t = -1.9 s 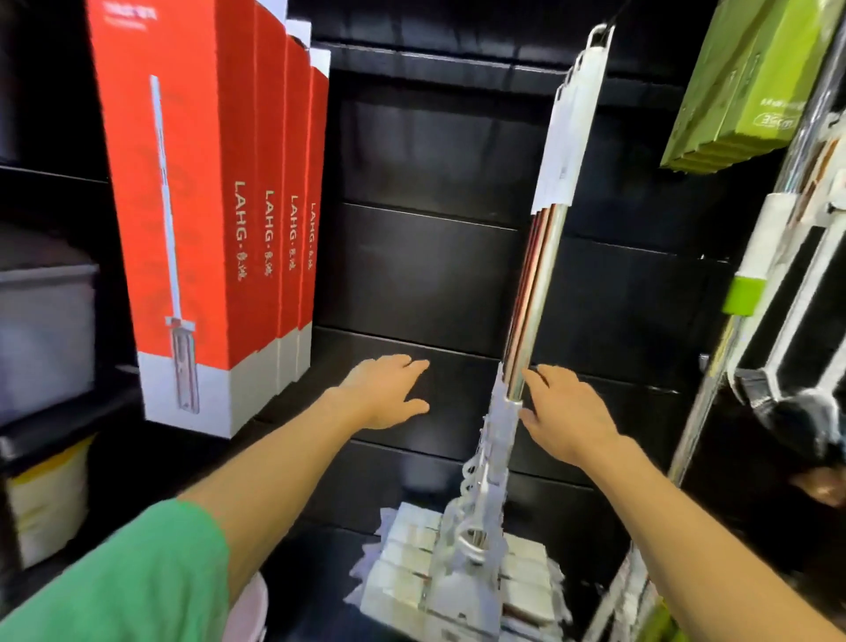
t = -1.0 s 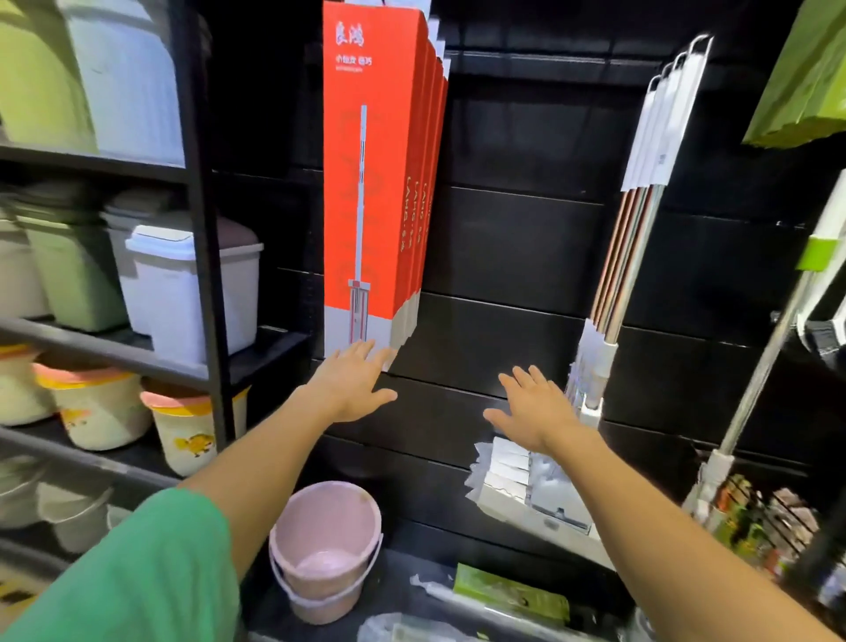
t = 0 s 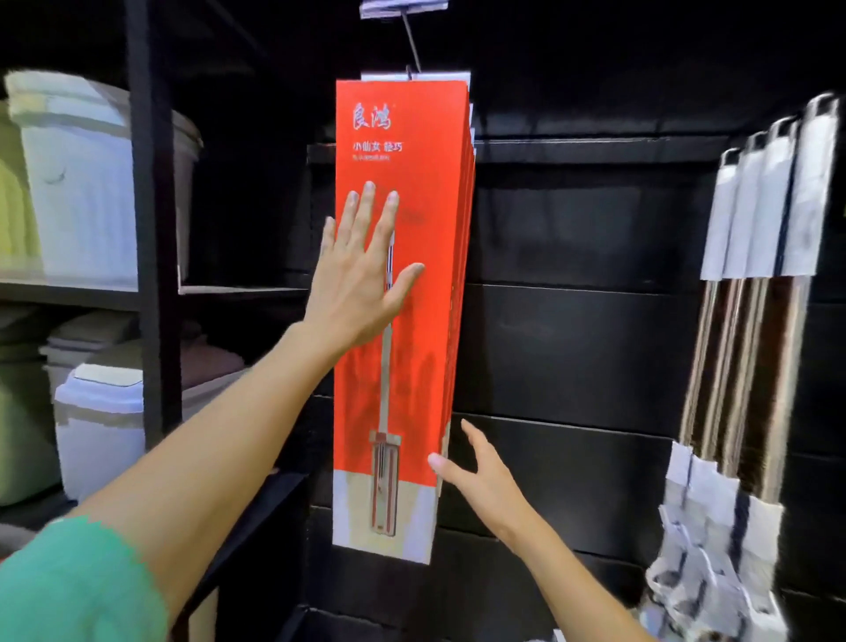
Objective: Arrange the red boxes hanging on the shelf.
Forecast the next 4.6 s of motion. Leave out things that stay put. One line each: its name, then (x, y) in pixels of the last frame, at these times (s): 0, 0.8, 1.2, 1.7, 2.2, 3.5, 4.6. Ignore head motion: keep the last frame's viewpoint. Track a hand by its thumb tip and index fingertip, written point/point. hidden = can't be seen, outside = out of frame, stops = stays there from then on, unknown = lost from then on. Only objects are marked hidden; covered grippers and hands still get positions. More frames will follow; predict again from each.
row of red mop boxes: (400, 315) (394, 309) (395, 304) (395, 301) (396, 301) (405, 296) (390, 333)
left hand: (417, 261)/(386, 191) (439, 224)/(407, 165) (439, 223)/(408, 163) (441, 219)/(410, 161) (441, 220)/(410, 161) (448, 342)/(400, 288) (432, 372)/(393, 330)
right hand: (430, 457)/(448, 413) (412, 371)/(442, 338) (416, 340)/(446, 307) (417, 335)/(444, 304) (415, 333)/(445, 304) (416, 461)/(444, 420) (430, 505)/(434, 476)

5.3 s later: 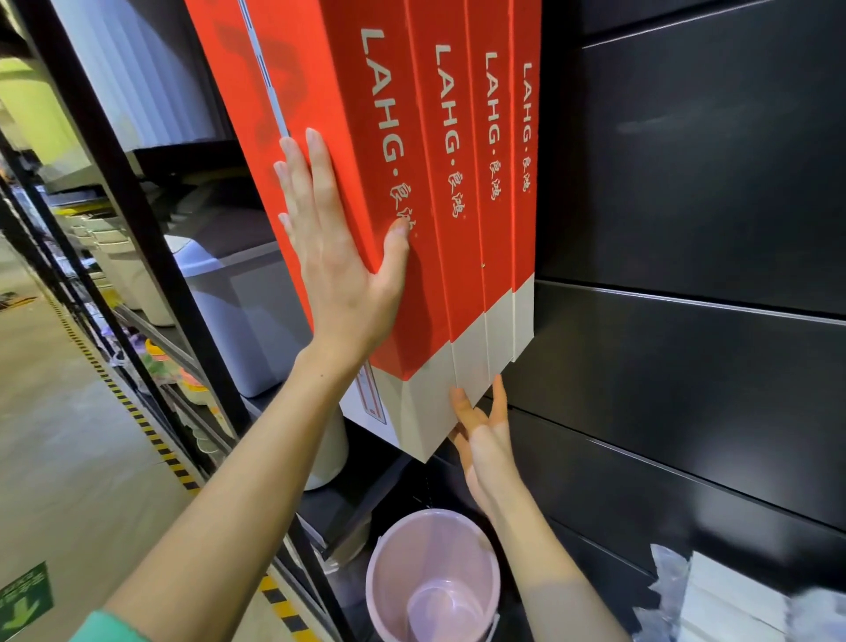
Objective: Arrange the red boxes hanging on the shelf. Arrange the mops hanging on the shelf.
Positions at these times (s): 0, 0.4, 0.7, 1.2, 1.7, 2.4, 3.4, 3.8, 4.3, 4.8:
row of red mop boxes: (370, 165) (370, 163) (372, 165) (371, 163) (370, 164) (352, 136) (561, 32) stops
left hand: (389, 216)/(307, 151) (389, 215)/(306, 150) (391, 215)/(306, 150) (390, 218)/(306, 147) (392, 217)/(306, 149) (392, 221)/(310, 140) outside outside outside outside
right hand: (446, 394)/(489, 367) (447, 394)/(491, 359) (446, 394)/(489, 357) (482, 350)/(512, 332) (483, 352)/(512, 334) (492, 377)/(543, 352) unknown

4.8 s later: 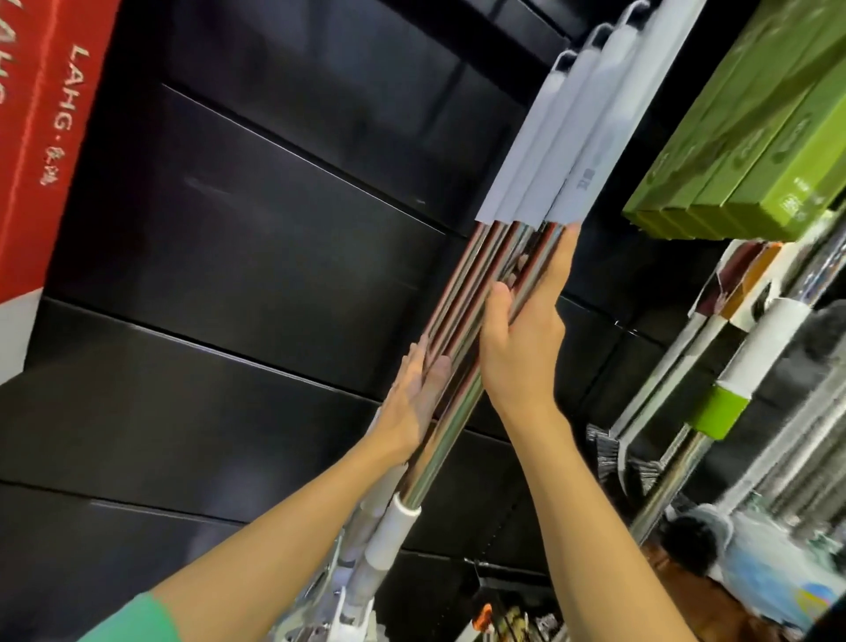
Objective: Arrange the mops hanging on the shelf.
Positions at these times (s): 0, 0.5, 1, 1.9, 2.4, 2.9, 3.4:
bunch of white-grip steel mops: (456, 384) (464, 367) (464, 367) (462, 368) (462, 367) (462, 368) (441, 390)
left hand: (451, 348)/(429, 325) (449, 353)/(426, 325) (436, 341)/(437, 326) (433, 338)/(441, 332) (434, 346)/(432, 326) (439, 345)/(436, 327) (414, 403)/(412, 387)
right hand: (503, 282)/(578, 225) (500, 281)/(566, 226) (496, 280)/(556, 226) (492, 276)/(555, 226) (492, 276)/(554, 225) (493, 279)/(556, 232) (467, 337)/(527, 285)

